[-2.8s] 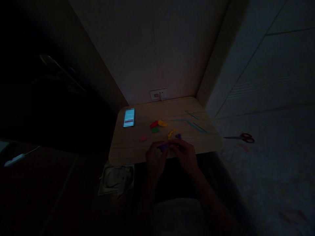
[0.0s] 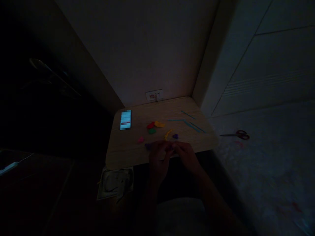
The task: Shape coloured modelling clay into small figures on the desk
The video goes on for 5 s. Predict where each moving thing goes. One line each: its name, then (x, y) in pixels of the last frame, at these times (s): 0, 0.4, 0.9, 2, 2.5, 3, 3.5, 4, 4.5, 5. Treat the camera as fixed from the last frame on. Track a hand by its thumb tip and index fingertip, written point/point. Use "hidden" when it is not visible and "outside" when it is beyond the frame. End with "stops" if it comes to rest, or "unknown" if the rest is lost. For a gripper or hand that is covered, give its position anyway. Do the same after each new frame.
tiny purple clay piece: (172, 147) hidden hidden hidden hidden hidden hidden hidden (165, 148) hidden
left hand: (170, 150)/(171, 144) (167, 150)/(170, 147) (162, 147)/(161, 146) (155, 145)/(157, 145) (164, 146)/(158, 143) (159, 145)/(160, 144) (163, 146)/(161, 146) (164, 147)/(161, 147) (163, 147)/(161, 142) (166, 151)/(159, 146)
right hand: (171, 143)/(167, 151) (169, 146)/(162, 156) (179, 139)/(166, 145) (176, 140)/(169, 146) (173, 141)/(167, 146) (172, 141)/(167, 147) (172, 141)/(167, 147) (170, 143)/(168, 148) (165, 152)/(164, 144) (167, 151)/(164, 147)

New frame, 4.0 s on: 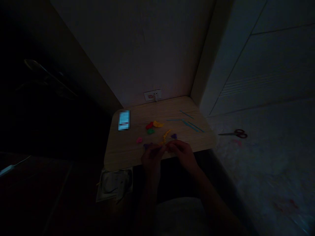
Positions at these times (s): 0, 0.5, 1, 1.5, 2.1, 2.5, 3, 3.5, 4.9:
left hand: (163, 147)/(160, 147) (162, 147)/(159, 142) (165, 151)/(158, 147) (163, 149)/(157, 144) (166, 149)/(161, 144) (167, 149)/(162, 146) (166, 150)/(163, 145) (165, 150)/(164, 144) (154, 146)/(154, 146)
right hand: (169, 143)/(166, 148) (164, 152)/(162, 144) (165, 151)/(162, 147) (166, 151)/(163, 144) (166, 152)/(162, 148) (166, 151)/(162, 146) (167, 152)/(163, 147) (166, 154)/(163, 148) (176, 135)/(175, 135)

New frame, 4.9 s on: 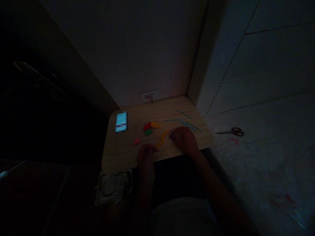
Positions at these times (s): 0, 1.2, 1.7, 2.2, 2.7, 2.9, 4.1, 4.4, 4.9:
purple clay lump: hidden (148, 146) (147, 143) (157, 148) (158, 149) (159, 151) (148, 147) (145, 146) (145, 146)
left hand: (152, 147)/(152, 147) (151, 150)/(151, 144) (150, 148)/(147, 141) (158, 151)/(159, 146) (162, 152)/(161, 145) (164, 153)/(164, 149) (153, 151)/(153, 145) (166, 151)/(167, 145) (160, 149)/(164, 147)
right hand: (174, 135)/(173, 135) (177, 137)/(172, 133) (173, 140)/(170, 137) (160, 149)/(160, 146) (162, 149)/(162, 148) (163, 150)/(161, 151) (175, 139)/(173, 150) (169, 143)/(165, 150) (170, 143)/(164, 152)

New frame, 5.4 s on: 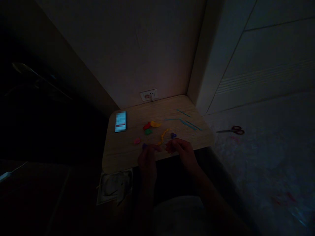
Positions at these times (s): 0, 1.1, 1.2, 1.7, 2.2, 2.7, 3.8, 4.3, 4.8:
small purple clay figure: (174, 135) (174, 135) (174, 135) (174, 135) (174, 135) (174, 135) (175, 134) (167, 142) (166, 145)
left hand: (152, 147)/(158, 150) (157, 149)/(155, 149) (157, 148)/(154, 147) (150, 148)/(152, 149) (158, 149)/(156, 149) (162, 149)/(157, 148) stops
right hand: (172, 139)/(168, 147) (172, 141)/(170, 146) (172, 141)/(170, 146) (173, 140)/(171, 146) (173, 140)/(172, 147) (166, 149)/(166, 147) (173, 137)/(173, 133) (168, 147)/(168, 140) (166, 150)/(166, 142)

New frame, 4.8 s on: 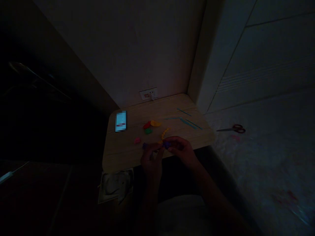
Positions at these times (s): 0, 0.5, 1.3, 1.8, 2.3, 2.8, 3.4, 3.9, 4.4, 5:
purple clay lump: (145, 146) (145, 146) (146, 146) (145, 148) (156, 147) (159, 149) (146, 148) hidden hidden (148, 143)
small purple clay figure: (167, 144) (167, 145) (173, 135) stops
tiny purple clay piece: hidden hidden hidden hidden hidden hidden (184, 131) (176, 136) (180, 137) (177, 136)
left hand: (163, 147)/(162, 147) (164, 147)/(162, 149) (148, 149)/(148, 144) (146, 147)/(145, 143) (158, 150)/(153, 145) (162, 151)/(159, 147) (149, 147)/(149, 145) (152, 148)/(149, 143) (151, 147)/(151, 153) (151, 146)/(148, 140)
right hand: (167, 149)/(166, 142) (168, 150)/(167, 142) (172, 137)/(171, 133) (173, 137)/(172, 134) (158, 150)/(156, 146) (161, 148)/(159, 150) (184, 131)/(183, 131) (179, 135)/(176, 135) (179, 134)/(179, 135) (177, 136)/(175, 135)

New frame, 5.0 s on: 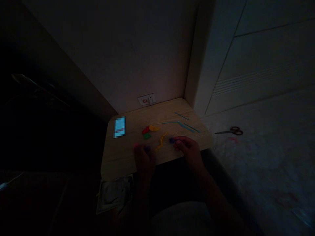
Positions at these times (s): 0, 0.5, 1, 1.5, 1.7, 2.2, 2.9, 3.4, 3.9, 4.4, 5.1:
left hand: (150, 151)/(147, 146) (150, 153)/(147, 149) (157, 156)/(157, 156) (159, 154)/(159, 155) (160, 154)/(159, 155) (161, 154)/(161, 156) (163, 155)/(163, 157) stops
right hand: (175, 141)/(173, 140) (172, 144)/(178, 145) (173, 146)/(173, 148) (170, 144)/(167, 141) (167, 148)/(168, 146) (172, 142)/(167, 143) (174, 142)/(173, 155) (175, 140)/(171, 143) (169, 146)/(171, 150) (173, 142)/(168, 145) (169, 147)/(169, 146)

